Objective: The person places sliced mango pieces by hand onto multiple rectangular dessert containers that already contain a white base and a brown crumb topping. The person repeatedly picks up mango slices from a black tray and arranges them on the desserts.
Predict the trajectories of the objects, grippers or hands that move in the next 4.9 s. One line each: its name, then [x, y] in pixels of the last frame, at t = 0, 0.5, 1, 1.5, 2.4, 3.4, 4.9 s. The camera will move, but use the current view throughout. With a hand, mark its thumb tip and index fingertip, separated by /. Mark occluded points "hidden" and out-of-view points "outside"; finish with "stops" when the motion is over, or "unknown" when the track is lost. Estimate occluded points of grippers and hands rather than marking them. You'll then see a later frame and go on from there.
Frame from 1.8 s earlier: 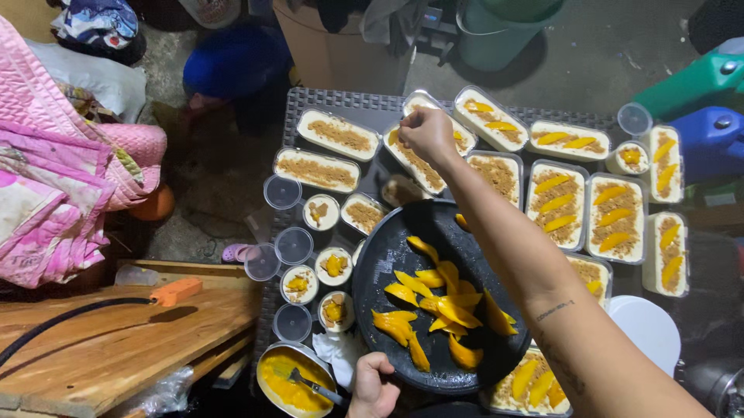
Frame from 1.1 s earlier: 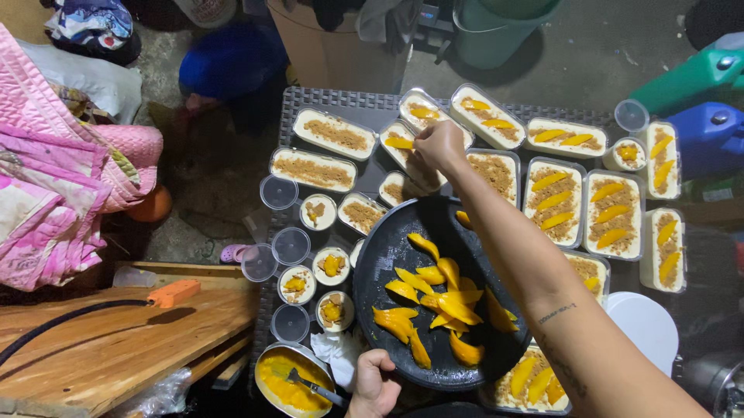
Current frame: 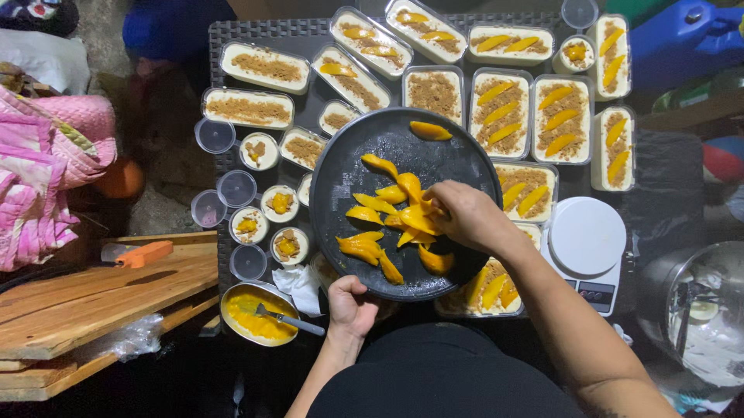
round black tray: [406, 204] [397, 207] [412, 227] [410, 223] [398, 201] [401, 221] [428, 234]
mango slice: [428, 206] [416, 187] [364, 81] [358, 85] [351, 82] stops
mango slice: hidden hidden hidden hidden [425, 204] [399, 179] [335, 114]
left hand: [362, 284]/[371, 259] [358, 284]/[365, 266] [363, 295]/[374, 276] [363, 293]/[370, 276] [360, 283]/[371, 258] [368, 303]/[371, 289] [374, 296]/[384, 278]
right hand: [432, 215]/[429, 198] [429, 184]/[423, 175] [371, 74]/[375, 75] [370, 82]/[372, 82] [427, 215]/[426, 202] [418, 177]/[404, 165] [385, 107]/[383, 101]

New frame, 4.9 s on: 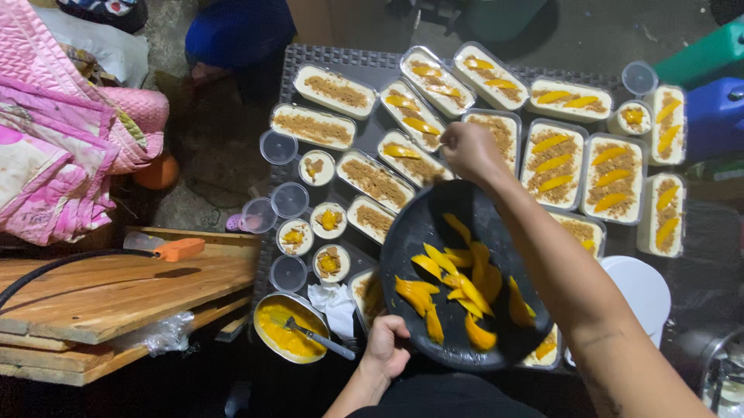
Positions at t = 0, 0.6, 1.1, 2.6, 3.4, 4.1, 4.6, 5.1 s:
round black tray: [467, 275] [456, 242] [455, 256] [509, 283] [474, 235] [481, 243] [489, 247] [488, 254]
mango slice: hidden [494, 274] [490, 267] [423, 164] [435, 173] stops
left hand: [405, 329]/[418, 311] [407, 319]/[415, 302] [411, 331]/[420, 307] [432, 324]/[440, 314] [412, 309]/[424, 290] [419, 321]/[427, 308] [428, 324]/[436, 313] [427, 326]/[436, 315]
right hand: [444, 148]/[442, 142] [477, 283]/[483, 265] [477, 276]/[473, 263] [431, 160]/[439, 159] [577, 277]/[574, 265] [543, 283]/[556, 268] [531, 270]/[545, 256] [516, 249]/[522, 243]

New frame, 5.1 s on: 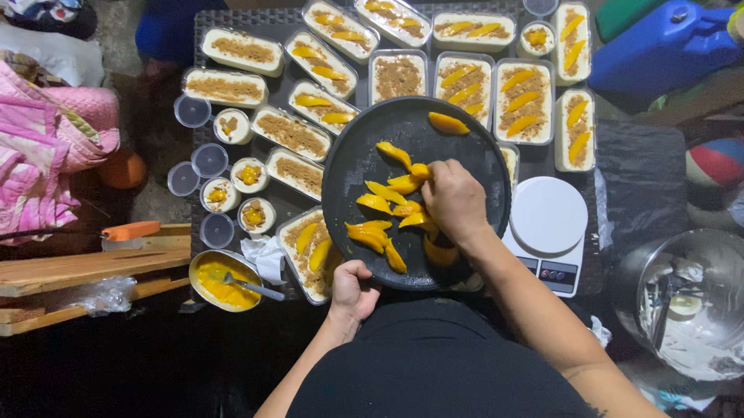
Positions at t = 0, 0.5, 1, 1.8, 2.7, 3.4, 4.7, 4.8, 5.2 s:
round black tray: [416, 194] [414, 193] [404, 191] [387, 196] [341, 217] [356, 204] [342, 211] stops
mango slice: [420, 172] [422, 176] [423, 182] [454, 110] [378, 70] stops
mango slice: hidden hidden hidden hidden hidden hidden hidden [391, 76] [380, 92]
left hand: [366, 269]/[374, 258] [362, 267]/[368, 255] [357, 263]/[366, 247] [342, 268]/[347, 259] [302, 292]/[313, 268] [316, 277]/[326, 256] [312, 289]/[324, 262] stops
right hand: [427, 180]/[432, 173] [434, 189]/[438, 181] [431, 192]/[426, 185] [469, 125]/[465, 118] [394, 78]/[385, 74] [414, 76]/[411, 73] [422, 94]/[420, 89] [415, 95]/[410, 90] [408, 97]/[400, 92]

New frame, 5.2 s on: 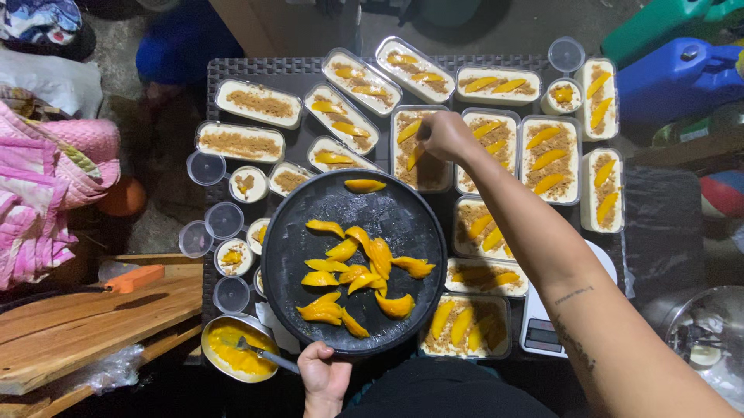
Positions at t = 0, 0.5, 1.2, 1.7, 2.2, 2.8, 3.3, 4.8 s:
round black tray: [353, 261] [362, 255] [383, 236] [385, 233] [385, 236] [396, 232] [397, 232] [325, 255]
mango slice: [413, 267] [413, 267] [429, 262] [440, 259] [443, 259] [440, 258] [438, 260] [428, 161]
left hand: [327, 351]/[332, 313] [330, 341]/[339, 309] [348, 329]/[351, 318] [351, 328]/[356, 309] [352, 328]/[357, 305] [357, 319]/[364, 302] [359, 318]/[368, 301] [301, 350]/[307, 310]
right hand: [428, 142]/[419, 136] [447, 126]/[440, 123] [394, 241]/[397, 221] [448, 269]/[447, 252] [447, 271]/[450, 250] [440, 262]/[442, 249] [445, 266]/[445, 258] [431, 160]/[429, 155]

